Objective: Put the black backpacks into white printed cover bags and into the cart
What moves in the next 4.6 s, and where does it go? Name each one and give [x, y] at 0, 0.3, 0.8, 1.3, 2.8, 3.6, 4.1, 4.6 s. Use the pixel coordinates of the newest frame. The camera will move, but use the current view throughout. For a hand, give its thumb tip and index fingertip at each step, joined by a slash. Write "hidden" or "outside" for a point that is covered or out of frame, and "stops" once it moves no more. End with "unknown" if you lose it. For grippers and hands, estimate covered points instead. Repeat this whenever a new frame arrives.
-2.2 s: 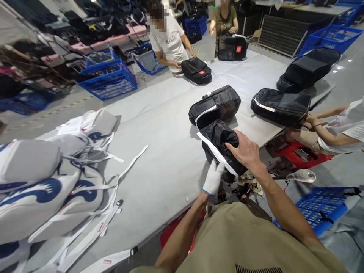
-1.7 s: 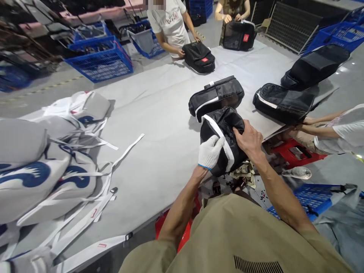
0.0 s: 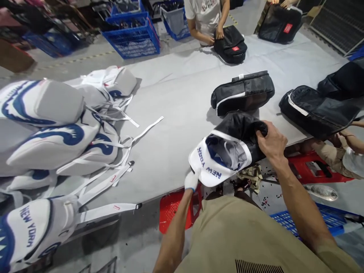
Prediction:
backpack with black lining and white NEW YORK exterior: [229, 149] [227, 149] [238, 149] [286, 187] [302, 190] [294, 182] [290, 192] [300, 200]
left hand: [201, 166]/[202, 169] [202, 168]/[193, 161] unknown
right hand: [257, 130]/[260, 122] [249, 132]/[252, 122] [241, 156]/[235, 140] [312, 204]/[308, 196] [360, 189]/[338, 190] [330, 178]/[329, 191] [340, 207]/[329, 207] unknown

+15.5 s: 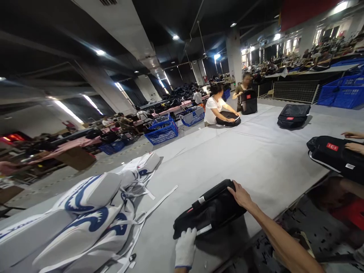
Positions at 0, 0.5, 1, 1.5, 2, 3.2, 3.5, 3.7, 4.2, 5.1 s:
backpack with black lining and white NEW YORK exterior: [210, 210] [229, 207] [238, 201] [242, 200] [242, 207] [236, 209] [234, 217] [237, 206] [260, 219] outside
left hand: [187, 242]/[195, 231] [239, 210]/[241, 213] [277, 235]/[277, 239] [243, 235]/[245, 235] [236, 253]/[239, 264] unknown
right hand: [229, 188]/[232, 181] [261, 202]/[260, 202] [243, 187]/[243, 176] [246, 175]/[247, 171] [253, 165]/[255, 164] [237, 172]/[238, 167] [234, 200]/[229, 184] [247, 192]/[238, 180] [283, 209]/[278, 206] outside

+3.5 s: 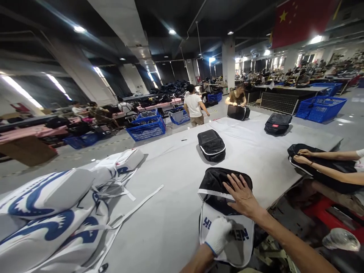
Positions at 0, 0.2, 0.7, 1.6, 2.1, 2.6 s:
backpack with black lining and white NEW YORK exterior: [226, 215] [228, 205] [249, 216] [334, 252] [327, 249] [321, 246]
right hand: [227, 198]/[223, 182] [238, 190]/[231, 179] [272, 205]/[267, 202] outside unknown

